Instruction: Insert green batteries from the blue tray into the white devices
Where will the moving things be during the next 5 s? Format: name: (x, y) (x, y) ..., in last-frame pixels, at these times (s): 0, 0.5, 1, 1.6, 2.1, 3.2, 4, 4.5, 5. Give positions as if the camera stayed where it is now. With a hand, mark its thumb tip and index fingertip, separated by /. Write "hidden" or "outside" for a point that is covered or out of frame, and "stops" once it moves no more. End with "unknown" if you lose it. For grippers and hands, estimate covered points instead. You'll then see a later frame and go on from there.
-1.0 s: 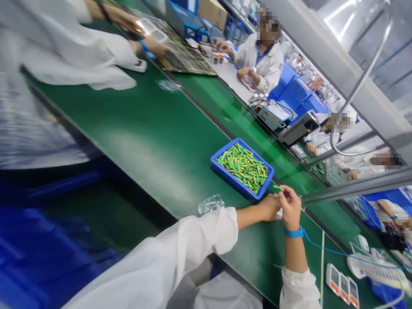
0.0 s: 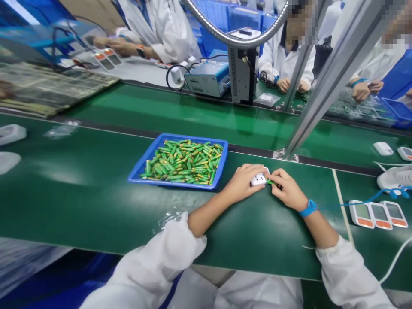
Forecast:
white device with orange buttons: (383, 149) (383, 149) (383, 149) (383, 149) (383, 149) (383, 149) (317, 131) (237, 206) (128, 230)
left hand: (263, 186)/(267, 172) (262, 186)/(267, 173) (262, 187)/(267, 174) (261, 192)/(266, 171) (261, 191)/(266, 169) (265, 184)/(270, 165) (262, 179)/(269, 164) (270, 185)/(275, 170) (270, 181)/(272, 175)
right hand: (272, 186)/(260, 176) (275, 187)/(262, 178) (272, 185)/(264, 177) (269, 178)/(269, 178) (274, 183)/(265, 177) unknown

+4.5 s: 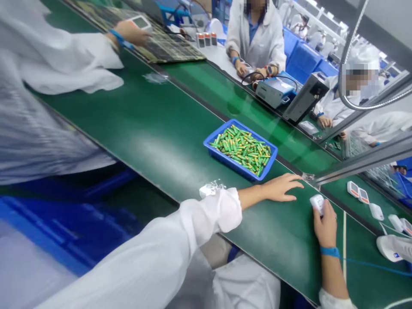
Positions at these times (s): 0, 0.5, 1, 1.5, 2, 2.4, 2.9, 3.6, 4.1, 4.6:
white device with orange buttons: (317, 203) (288, 189) (288, 188) (291, 188) (297, 188) (302, 188) (303, 186) (300, 186) (298, 187) (297, 187)
green batteries: hidden hidden hidden (249, 139) (286, 173) (301, 191) (300, 191) stops
left hand: (295, 199)/(303, 189) (292, 196)/(296, 192) (291, 197)/(297, 196) (290, 195)/(295, 191) (290, 193)/(294, 186) (285, 194)/(296, 181) (286, 193)/(295, 181) (287, 193)/(296, 182) stops
right hand: (314, 207)/(322, 195) (258, 154)/(253, 144) (249, 145)/(247, 146) (246, 138)/(248, 142) (292, 168)/(286, 169) (303, 191)/(300, 190) (300, 194)/(297, 192) (298, 196)/(295, 192) (295, 197)/(292, 190) (296, 201)/(293, 195)

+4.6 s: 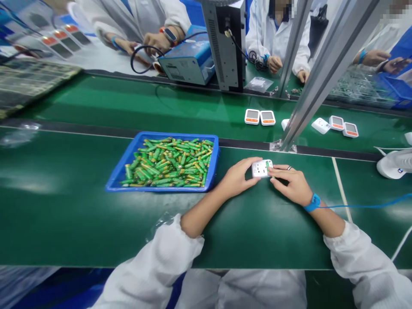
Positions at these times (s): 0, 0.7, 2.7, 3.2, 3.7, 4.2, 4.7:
white device with orange buttons: (262, 168) (265, 174) (360, 184) (363, 185) stops
white device: (285, 124) (285, 124) (242, 122) (251, 122) (258, 122) (265, 207) (244, 219)
white device with orange buttons: (321, 125) (321, 125) (321, 125) (303, 120) (291, 116) (293, 226) (264, 231)
white device with orange buttons: (409, 137) (409, 137) (409, 137) (409, 137) (371, 123) (332, 215) (289, 232)
left hand: (258, 178)/(262, 162) (259, 182)/(265, 165) (248, 130)/(244, 116) unknown
right hand: (271, 181)/(265, 177) (278, 171)/(274, 169) (351, 194)/(348, 180) (337, 133)/(341, 129) (338, 132)/(343, 128) (292, 196)/(291, 183) (271, 206)/(267, 187)

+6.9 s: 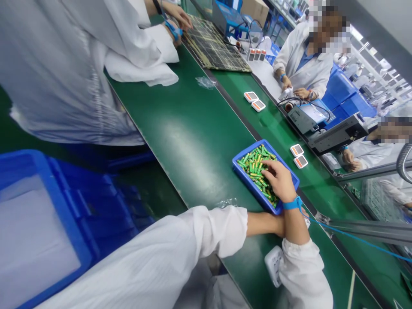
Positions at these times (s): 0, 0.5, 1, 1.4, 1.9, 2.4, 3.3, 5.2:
green batteries: hidden (261, 163) (301, 190) (313, 233) (306, 226) (301, 223) (305, 228) (305, 227)
right hand: (263, 170)/(261, 164) (258, 166)/(258, 163) (300, 192)/(298, 189) (313, 234)/(312, 231) (308, 234)/(302, 225) (301, 228)/(295, 220) (310, 228)/(311, 220) (308, 233)/(309, 221)

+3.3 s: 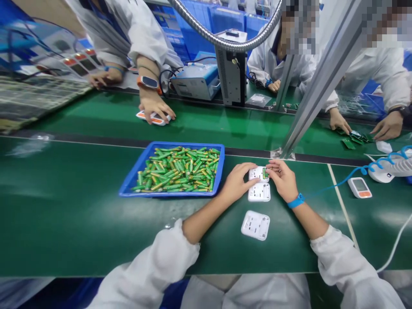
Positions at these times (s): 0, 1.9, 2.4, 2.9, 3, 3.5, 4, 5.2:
white device with orange buttons: (259, 174) (261, 174) (266, 172) (264, 173) (265, 173) (264, 173) (269, 170) hidden
green battery: hidden hidden (196, 171) (259, 172) (274, 188) (267, 191) hidden hidden
left hand: (258, 178)/(257, 168) (262, 191)/(265, 173) (265, 186)/(266, 172) (265, 183)/(269, 170) (262, 182)/(268, 171) stops
right hand: (267, 169)/(267, 162) (268, 175)/(264, 165) (200, 176)/(194, 175) (259, 177)/(259, 172) (274, 189)/(275, 185) (267, 199)/(263, 194) (220, 182)/(213, 179) (229, 177)/(229, 171)

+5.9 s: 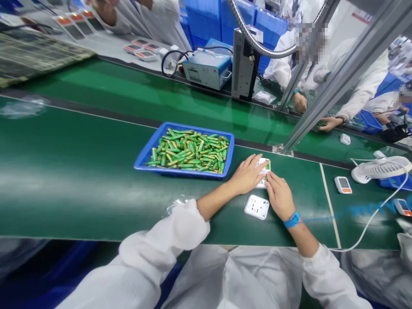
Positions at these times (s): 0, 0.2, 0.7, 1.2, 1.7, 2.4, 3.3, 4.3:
white device with orange buttons: (262, 181) (261, 181) (259, 182) (293, 182) (321, 182) (343, 190) stops
white device with orange buttons: (264, 165) (264, 165) (264, 167) (272, 177) (323, 192) (336, 188) stops
white device: (330, 149) (330, 149) (330, 149) (330, 149) (330, 149) (330, 149) (262, 124) (285, 126)
white device: (345, 138) (345, 138) (345, 138) (345, 138) (345, 138) (345, 138) (311, 128) (327, 140)
left hand: (263, 174)/(268, 162) (263, 174)/(267, 162) (257, 168)/(262, 159) (256, 184)/(268, 182) (307, 191)/(315, 194) (269, 155)/(265, 154) (238, 131)/(233, 125) (252, 138)/(251, 133)
right hand: (267, 183)/(262, 175) (267, 187)/(264, 175) (250, 187)/(263, 176) unknown

